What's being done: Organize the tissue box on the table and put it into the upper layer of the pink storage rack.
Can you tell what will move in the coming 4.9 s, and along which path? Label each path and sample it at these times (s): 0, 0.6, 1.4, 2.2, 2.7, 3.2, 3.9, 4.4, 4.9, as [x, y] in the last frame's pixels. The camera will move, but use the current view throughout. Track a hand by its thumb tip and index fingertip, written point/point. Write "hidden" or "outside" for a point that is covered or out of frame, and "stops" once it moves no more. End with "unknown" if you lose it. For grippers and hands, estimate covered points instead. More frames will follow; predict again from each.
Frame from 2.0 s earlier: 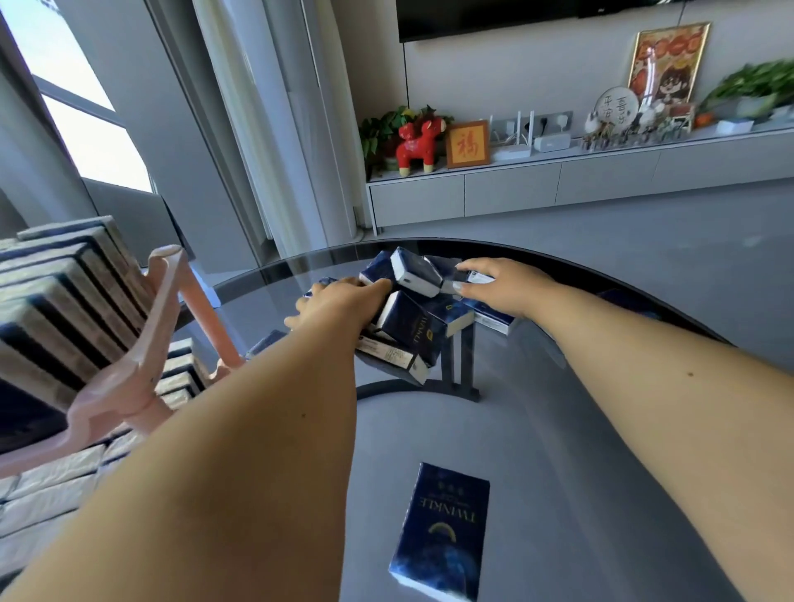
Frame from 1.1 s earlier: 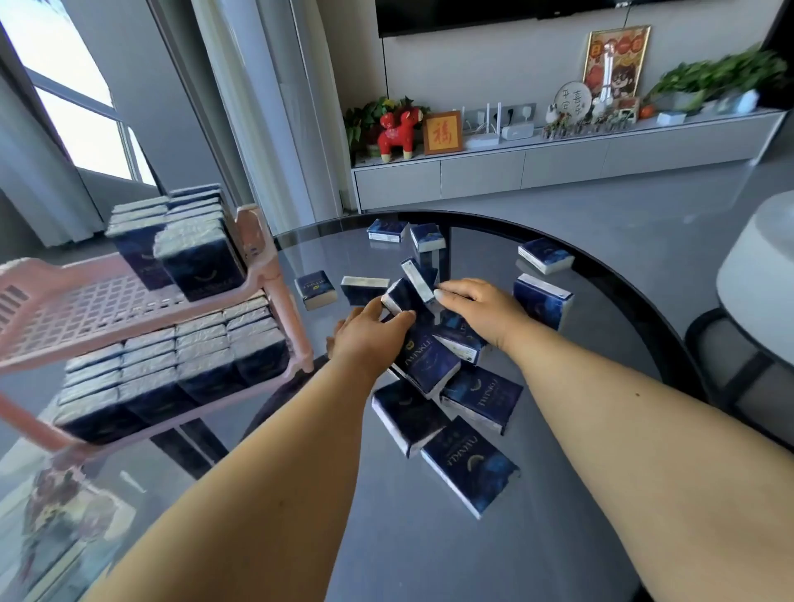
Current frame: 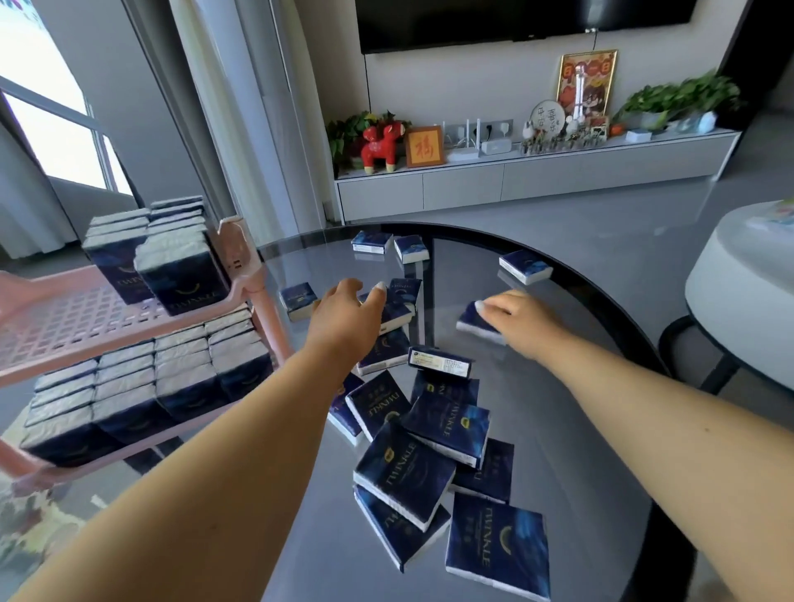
blue tissue pack: [404, 472] [404, 472] [404, 472] [404, 472] [404, 472] [404, 472] [404, 472] [407, 466] [330, 508]
blue tissue pack: [371, 242] [371, 242] [371, 242] [368, 242] [370, 250] [399, 272] [391, 359] stops
blue tissue pack: [525, 266] [504, 270] [446, 302] stops
blue tissue pack: [411, 248] [411, 248] [411, 248] [388, 302] [388, 300] [369, 300] stops
blue tissue pack: [481, 321] [464, 343] stops
left hand: [379, 282]/[359, 284] [335, 265]/[305, 281] [376, 253]/[378, 280] [371, 266]/[357, 262] [366, 262]/[375, 282] [358, 249]/[364, 274] [313, 330]/[318, 358] [324, 518]/[321, 542] [289, 542]/[327, 507]
right hand: [478, 303]/[475, 312] [497, 253]/[503, 265] [414, 252]/[413, 273] [371, 221]/[373, 228] [371, 271]/[369, 269] [412, 276]/[403, 257] [403, 390]/[419, 384] [387, 529]/[412, 470] [322, 513]/[311, 575]

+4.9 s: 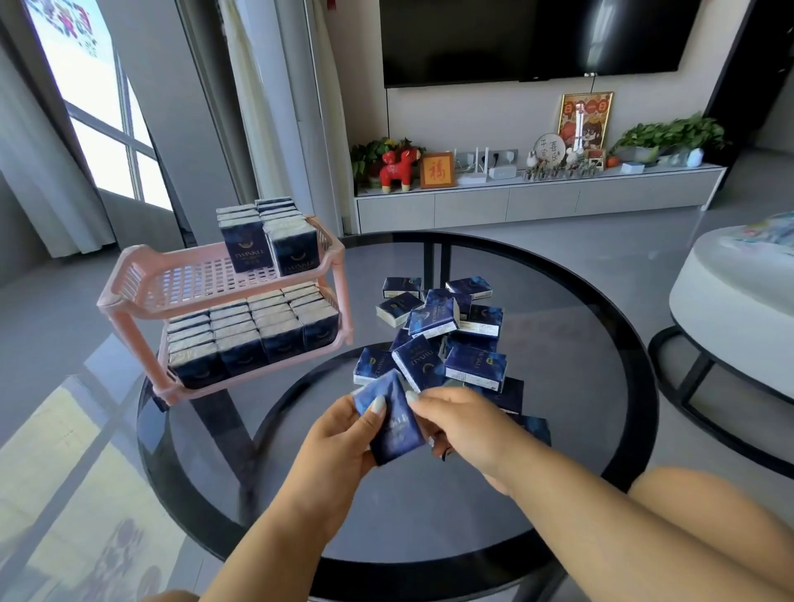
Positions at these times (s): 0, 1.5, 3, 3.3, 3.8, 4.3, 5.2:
blue tissue pack: [391, 416] [364, 395] [281, 330] [211, 234] [234, 225] stops
blue tissue pack: hidden [376, 424] [301, 356] [230, 265] [247, 253] stops
blue tissue pack: [475, 366] [475, 366] [409, 410] [388, 406] [376, 414] [375, 417] [392, 376]
left hand: [385, 403]/[401, 395] [381, 430]/[362, 396] [300, 373]/[279, 340] [230, 273]/[196, 246] [248, 257]/[220, 238] [248, 256]/[214, 234] [379, 403]/[377, 395]
right hand: [402, 391]/[397, 426] [400, 372]/[382, 382] [394, 428]/[404, 392] [373, 421]/[385, 396] [361, 428]/[370, 409] [361, 430]/[370, 410] [395, 354]/[393, 357]

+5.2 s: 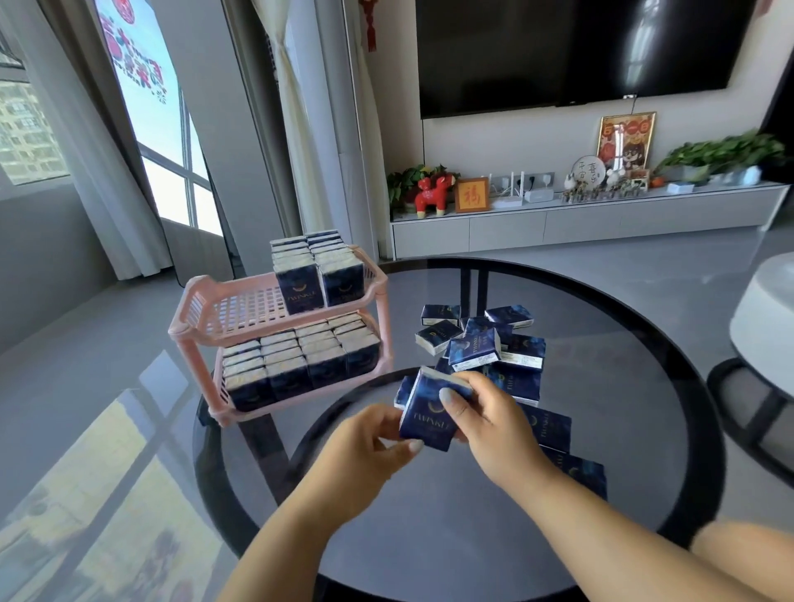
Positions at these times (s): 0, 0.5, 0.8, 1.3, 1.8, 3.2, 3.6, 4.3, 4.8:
blue tissue pack: [548, 429] [548, 429] [548, 429] [548, 429] [548, 429] [548, 429] [548, 429] [548, 429] [512, 425]
blue tissue pack: [406, 392] [406, 392] [406, 392] [406, 392] [406, 392] [406, 392] [406, 392] [406, 392] [423, 386]
blue tissue pack: [434, 408] [436, 477] [441, 481] [390, 419] [393, 393] [295, 260] [296, 263] stops
blue tissue pack: [459, 398] [461, 400] [455, 402] [444, 396] [414, 425] [302, 287] stops
left hand: [422, 435]/[420, 428] [398, 428]/[380, 419] [456, 524]/[449, 438] [380, 408]/[387, 426] [420, 438]/[400, 410] [308, 293]/[270, 262] [312, 296]/[288, 261] [397, 365]/[382, 344] [441, 390]/[405, 386]
right hand: [439, 388]/[436, 390] [459, 405]/[489, 400] [451, 415]/[481, 393] [457, 385]/[447, 357] [419, 409]/[429, 364] [412, 439]/[415, 423] [413, 439]/[415, 423] [429, 415]/[435, 398] [507, 448]/[527, 408]

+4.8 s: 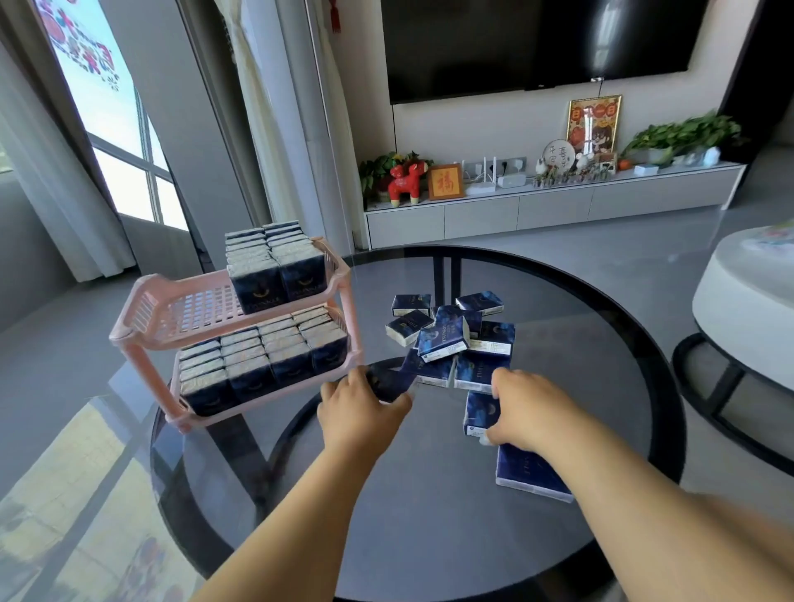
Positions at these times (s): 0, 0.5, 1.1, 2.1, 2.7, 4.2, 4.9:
blue tissue pack: [531, 473] [531, 473] [531, 473] [436, 452] [401, 475] [387, 453] [204, 311]
blue tissue pack: [481, 413] [430, 375] [403, 477] [383, 442] [373, 462] [381, 421] [192, 277]
blue tissue pack: [392, 379] [352, 389] [372, 431] [360, 411] [374, 419] [373, 406] [173, 263]
left hand: [411, 382]/[375, 380] [363, 421]/[372, 372] [399, 416]/[415, 409] [385, 431]/[337, 381] [374, 430]/[369, 417] [402, 469]/[378, 408] [219, 337]/[187, 271]
right hand: [477, 436]/[496, 395] [427, 369]/[446, 368] [386, 419]/[393, 415] [430, 460]/[418, 422] [399, 483]/[406, 453] [386, 433]/[393, 398] [361, 386]/[350, 407]

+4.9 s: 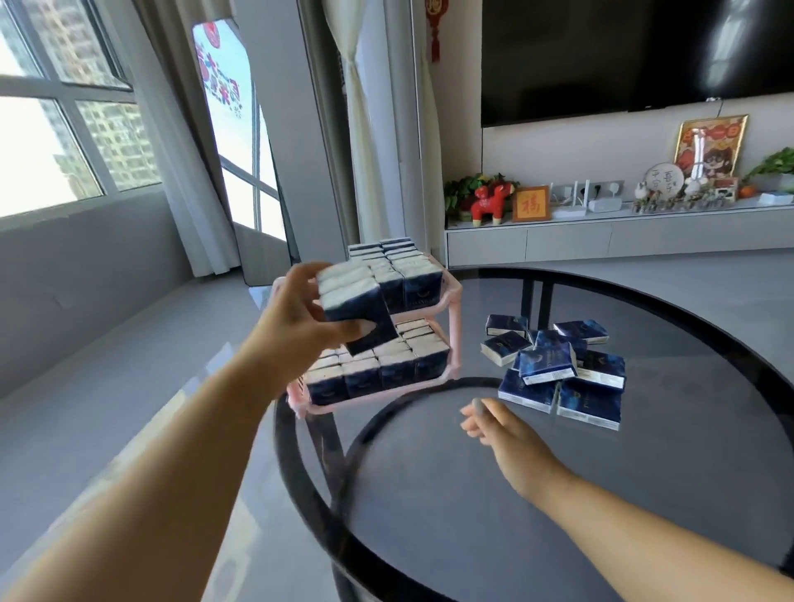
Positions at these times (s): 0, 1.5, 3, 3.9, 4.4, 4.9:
blue tissue pack: [360, 313] [338, 286] stops
blue tissue pack: [346, 283] [334, 264] stops
blue tissue pack: [340, 271] [331, 256] stops
blue tissue pack: [547, 362] [547, 362] [531, 426] [502, 453] [484, 450] [470, 448]
blue tissue pack: [526, 391] [526, 391] [526, 391] [572, 431] [544, 416] [491, 428]
left hand: [362, 336]/[341, 277] [340, 291]/[320, 240] [498, 451]/[473, 422] [505, 479]/[487, 420] [491, 470]/[467, 419] [492, 430]/[474, 412]
right hand: [475, 398]/[457, 417] [428, 416]/[441, 410] [529, 424]/[529, 387] [573, 440]/[577, 420] [546, 439]/[548, 396] [507, 424]/[494, 413]

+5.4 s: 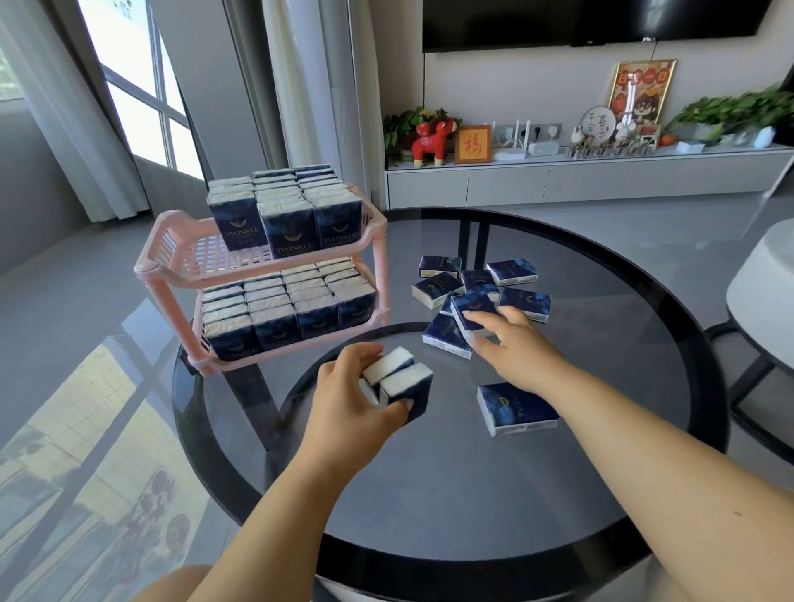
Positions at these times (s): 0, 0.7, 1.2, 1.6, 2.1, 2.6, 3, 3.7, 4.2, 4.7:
blue tissue pack: [387, 366] [299, 325] [188, 178] [219, 194] [230, 199] stops
blue tissue pack: [516, 407] [516, 407] [516, 407] [516, 407] [516, 407] [516, 407] [516, 407] [506, 409] [481, 356] [435, 390]
blue tissue pack: [473, 313] [399, 377] [375, 398] [375, 398] [375, 398] [375, 398] [375, 398] [382, 395] [390, 392] [391, 376]
blue tissue pack: [408, 390] [325, 350] [211, 215] [232, 227] [241, 233] stops
left hand: [403, 402]/[386, 348] [323, 359]/[301, 330] [206, 225]/[182, 180] [226, 233]/[212, 198] [241, 237]/[209, 197] [237, 214]/[183, 159] [343, 304]/[325, 277] [415, 419]/[369, 381] [406, 384]/[389, 368] [424, 386]/[403, 347]
right hand: [468, 331]/[465, 313] [410, 388]/[410, 384] [385, 434]/[380, 399] [385, 436]/[376, 396] [384, 434]/[374, 395] [378, 438]/[379, 402] [381, 433]/[381, 395] [509, 439]/[500, 391] [472, 331]/[456, 341] [446, 348]/[412, 345]

